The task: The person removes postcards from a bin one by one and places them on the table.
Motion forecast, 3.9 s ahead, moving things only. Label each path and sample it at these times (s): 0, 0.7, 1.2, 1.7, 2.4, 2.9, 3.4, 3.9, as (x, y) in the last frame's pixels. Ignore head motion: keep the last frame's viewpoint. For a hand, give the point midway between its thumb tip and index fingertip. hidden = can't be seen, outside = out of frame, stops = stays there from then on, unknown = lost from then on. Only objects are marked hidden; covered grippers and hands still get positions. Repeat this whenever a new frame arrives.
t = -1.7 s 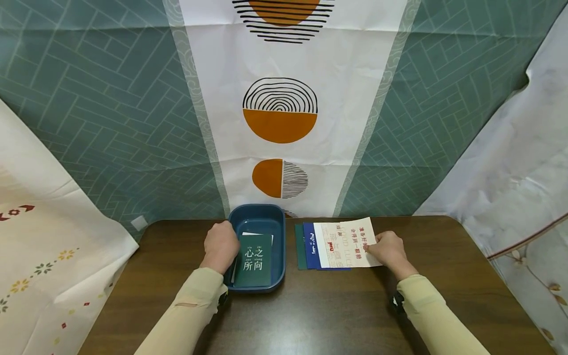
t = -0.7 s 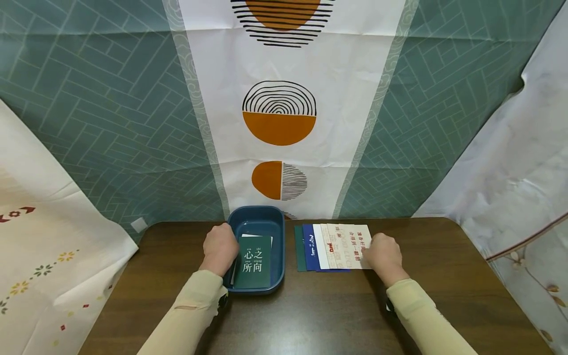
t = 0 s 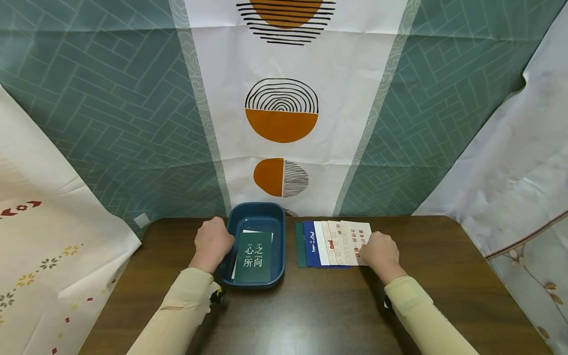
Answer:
right hand: (367, 250) (323, 232) (266, 241) (255, 252) (251, 260) (252, 260) (255, 256) (255, 252)

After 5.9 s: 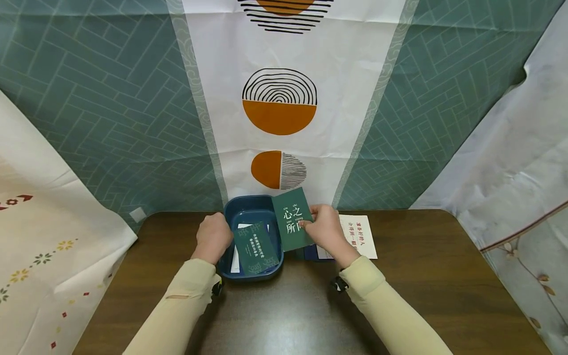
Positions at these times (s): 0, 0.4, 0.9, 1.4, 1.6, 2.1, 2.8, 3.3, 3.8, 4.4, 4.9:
green postcard with four large characters: (294, 220) (321, 210) (363, 210) (371, 227) (369, 231) (364, 235) stops
right hand: (298, 219) (329, 209) (373, 211) (379, 230) (376, 235) (370, 239) (371, 239) (371, 239) (356, 212) (294, 210) (257, 227)

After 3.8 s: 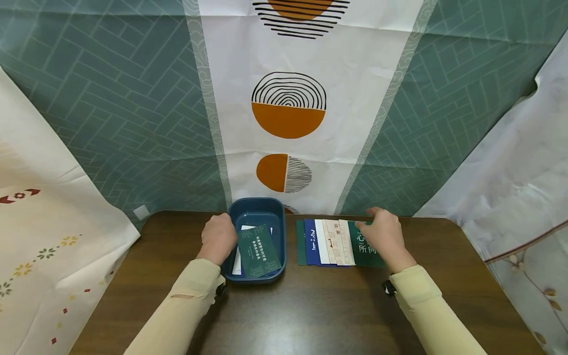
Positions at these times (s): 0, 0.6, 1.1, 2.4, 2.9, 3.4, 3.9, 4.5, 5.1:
green patterned postcard with small text: (259, 251) (259, 251) (259, 251) (251, 244) (250, 245) (251, 246) (254, 243) (263, 241) (285, 225)
right hand: (361, 217) (299, 213) (261, 229) (251, 256) (252, 254) (258, 244) (261, 241) (266, 240) (286, 221)

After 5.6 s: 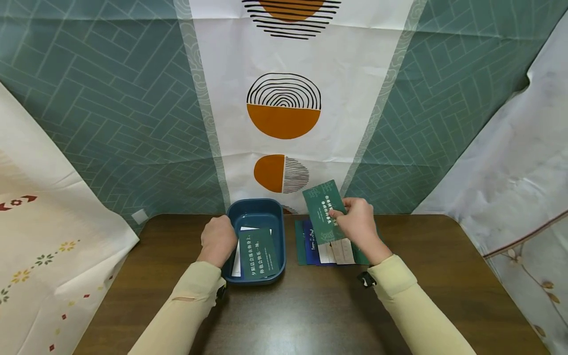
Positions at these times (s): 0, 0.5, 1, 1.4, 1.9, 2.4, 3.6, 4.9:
green patterned postcard with small text: (327, 212) (368, 219) (378, 236) (375, 240) (373, 241) (371, 242) (376, 243) (376, 243)
right hand: (332, 211) (376, 216) (384, 236) (381, 242) (381, 243) (381, 244) (320, 217) (254, 249)

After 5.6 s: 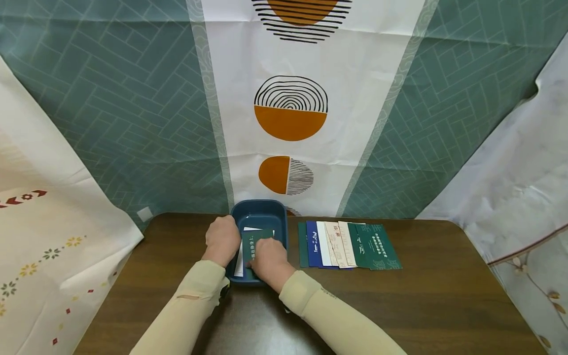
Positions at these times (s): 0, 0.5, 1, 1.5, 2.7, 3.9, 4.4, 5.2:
green postcard with two lines of text: (253, 250) (252, 250) (252, 249) (251, 248) (263, 241) (372, 213) (396, 232) (385, 245)
right hand: (250, 260) (251, 262) (254, 255) (256, 255) (269, 233) (382, 210) (406, 232) (394, 247)

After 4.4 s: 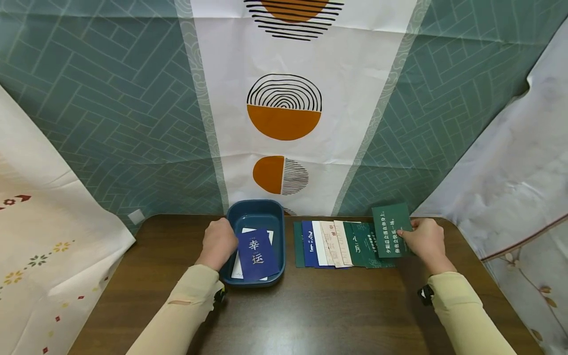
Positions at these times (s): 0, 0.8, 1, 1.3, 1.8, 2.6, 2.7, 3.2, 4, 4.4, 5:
green postcard with two lines of text: (391, 231) (381, 244) stops
right hand: (402, 230) (389, 246) (390, 247) (390, 245) (368, 223) (269, 231) (263, 237) (248, 259) (253, 250) (256, 245) (256, 246)

